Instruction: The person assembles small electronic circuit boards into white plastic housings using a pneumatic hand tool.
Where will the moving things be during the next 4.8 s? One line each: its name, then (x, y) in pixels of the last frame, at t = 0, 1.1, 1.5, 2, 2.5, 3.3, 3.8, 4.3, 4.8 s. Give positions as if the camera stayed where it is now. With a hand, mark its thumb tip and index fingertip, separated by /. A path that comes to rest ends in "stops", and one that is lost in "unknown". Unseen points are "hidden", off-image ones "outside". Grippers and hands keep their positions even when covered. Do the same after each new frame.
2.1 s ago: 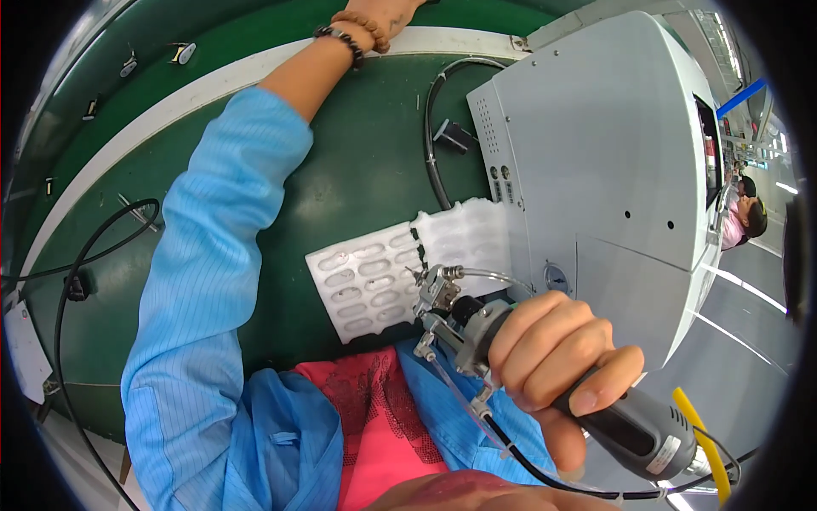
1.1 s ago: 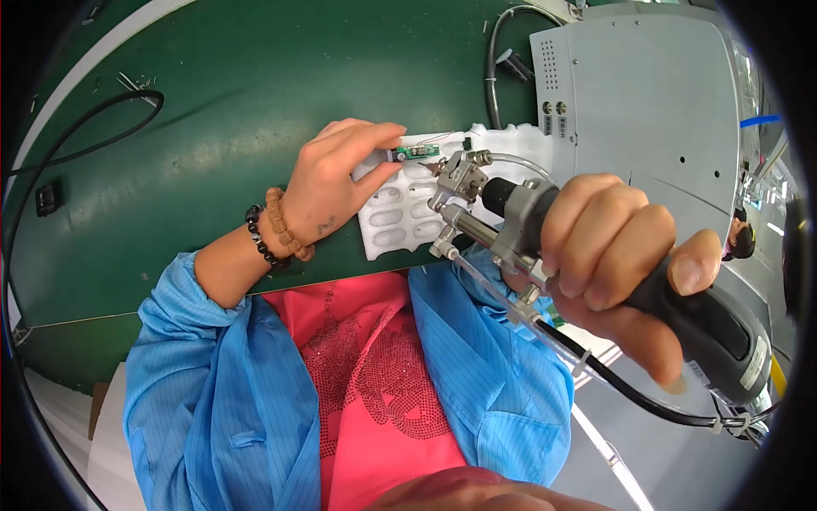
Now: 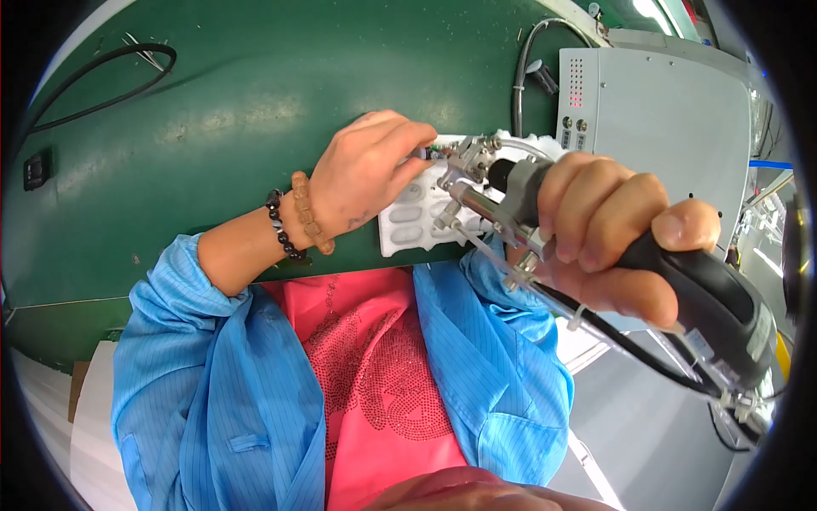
pneumatic screwdriver: (606, 240) (659, 302) (657, 290) (624, 325) (631, 289) (620, 240) (633, 249) (657, 319) (667, 294)
small circuit board assembly: hidden outside outside (571, 215) (473, 178) (461, 153) (451, 160) (581, 80) hidden
left hand: (417, 166)/(428, 140) outside outside (427, 133)/(441, 108) (413, 167)/(420, 141) (414, 165)/(427, 141) (418, 167)/(428, 144) (414, 61)/(414, 36) outside
right hand: (656, 370)/(679, 241) (655, 385)/(676, 321) (659, 378)/(680, 314) (625, 416)/(667, 350) (646, 403)/(692, 309) (655, 364)/(687, 248) (666, 371)/(695, 275) (655, 407)/(684, 331) (663, 379)/(675, 307)

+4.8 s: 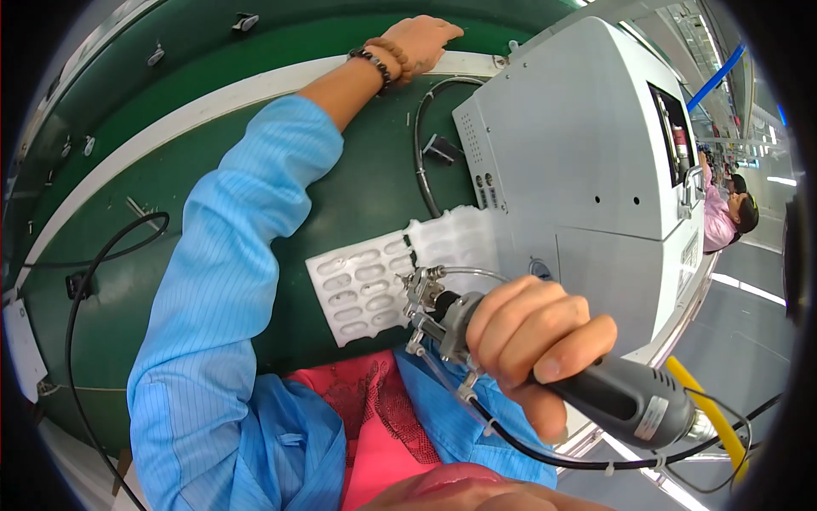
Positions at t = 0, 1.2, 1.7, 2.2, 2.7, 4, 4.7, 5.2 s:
pneumatic screwdriver: (539, 358) (464, 375) (431, 355) (397, 333) (473, 355) (531, 340) (472, 367) (408, 340)
small circuit board assembly: hidden (362, 253) (369, 254) (367, 256) (372, 251) (266, 15) stops
small circuit board assembly: hidden hidden hidden hidden hidden (434, 25) (318, 339) (292, 300)
left hand: (443, 44)/(455, 32) (354, 268)/(349, 250) (358, 269)/(353, 250) (356, 269)/(354, 249) (358, 268)/(354, 250) (430, 38)/(426, 30) (342, 269)/(344, 243) (351, 273)/(347, 255)
right hand: (547, 452)/(551, 371) (526, 465)/(501, 394) unknown

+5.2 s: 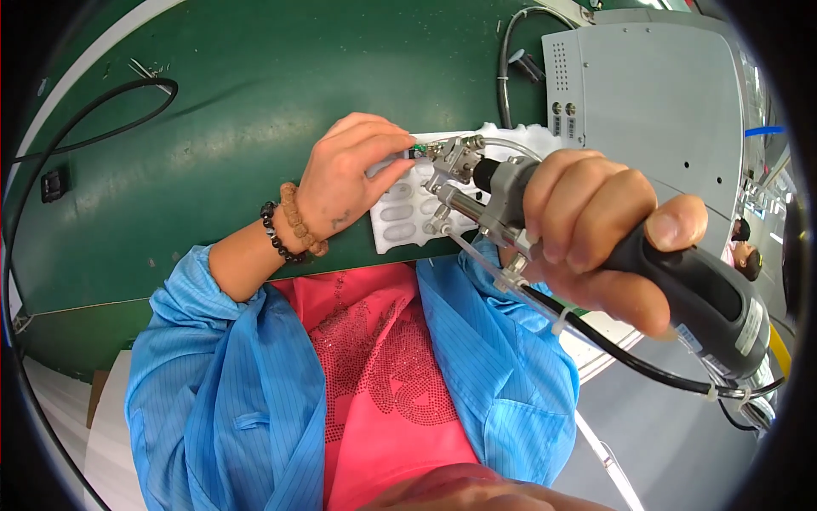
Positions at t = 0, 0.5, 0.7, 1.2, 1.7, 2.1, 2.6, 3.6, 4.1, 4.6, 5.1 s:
pneumatic screwdriver: (590, 233) (575, 225) (578, 224) (560, 201) (630, 258) (652, 320) (659, 285) (645, 291) (627, 297) (588, 242) (569, 240)
small circuit board assembly: (419, 151) (405, 150) (408, 148) (402, 146) (397, 145) (434, 38) hidden hidden hidden hidden hidden
small circuit board assembly: hidden hidden hidden hidden outside outside outside (434, 109) (439, 163) (417, 156) (417, 156)
left hand: (405, 165)/(410, 141) (402, 168)/(409, 145) (403, 167)/(410, 143) (404, 168)/(409, 145) (404, 168)/(409, 145) (382, 54)/(376, 34) outside (391, 113)/(398, 92) (402, 166)/(412, 143) stops
right hand: (643, 368)/(673, 242) (632, 373)/(663, 234) (631, 374)/(662, 234) (624, 357)/(637, 202) (677, 416)/(724, 305) (649, 411)/(686, 337) (649, 382)/(671, 303) (629, 369)/(671, 267) (633, 380)/(670, 274) (629, 371)/(659, 248) (614, 372)/(631, 244)

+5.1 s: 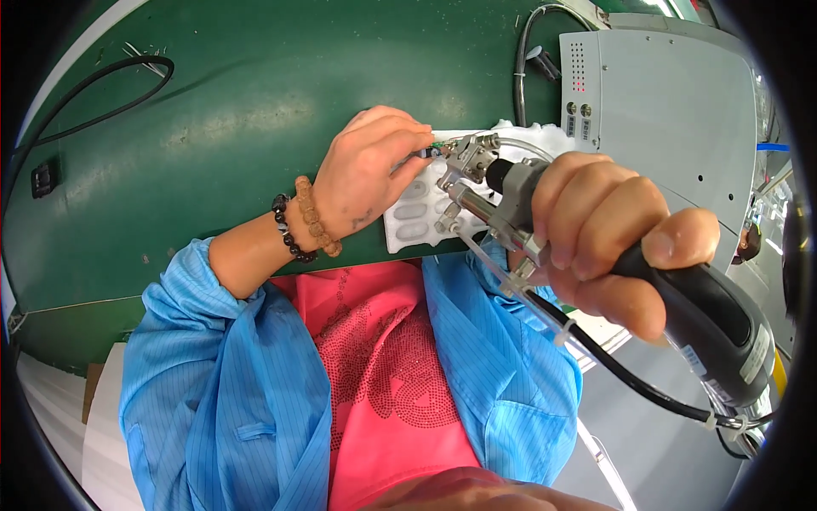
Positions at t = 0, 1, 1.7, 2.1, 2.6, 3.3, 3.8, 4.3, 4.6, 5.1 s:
pneumatic screwdriver: (606, 243) (664, 301) (664, 278) (648, 287) (635, 270) (621, 237) (625, 205) (663, 309) (665, 303) (674, 275)
small circuit board assembly: outside outside outside (485, 97) (448, 155) (436, 151) (436, 144) (485, 96) hidden hidden
left hand: (415, 163)/(427, 138) outside outside (440, 102)/(444, 74) (421, 160)/(426, 135) (418, 164)/(429, 139) (421, 161)/(429, 134) (410, 96)/(407, 67) outside outside
right hand: (644, 368)/(666, 249) (654, 387)/(675, 308) (653, 368)/(668, 290) (650, 380)/(679, 300) (660, 380)/(694, 285) (665, 368)/(694, 249) (680, 322)/(686, 188) (669, 393)/(694, 320) (662, 379)/(682, 300) (667, 370)/(680, 290)

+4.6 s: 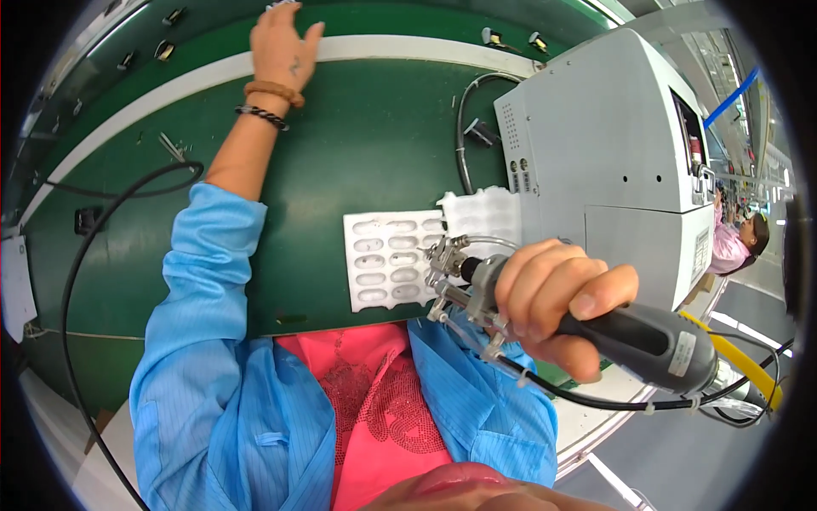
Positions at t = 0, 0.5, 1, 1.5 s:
pneumatic screwdriver: (564, 313) (582, 287) (557, 284) (523, 293)
small circuit board assembly: (280, 5) outside hidden hidden
small circuit board assembly: (492, 37) (503, 35) (439, 133) (397, 226)
left hand: (332, 26)/(318, 9) (492, 46)/(493, 36) (420, 150)/(418, 125) (388, 238)/(388, 216)
right hand: (582, 392)/(586, 307) (587, 381)/(589, 299) (585, 379)/(595, 287) (568, 399)/(565, 291)

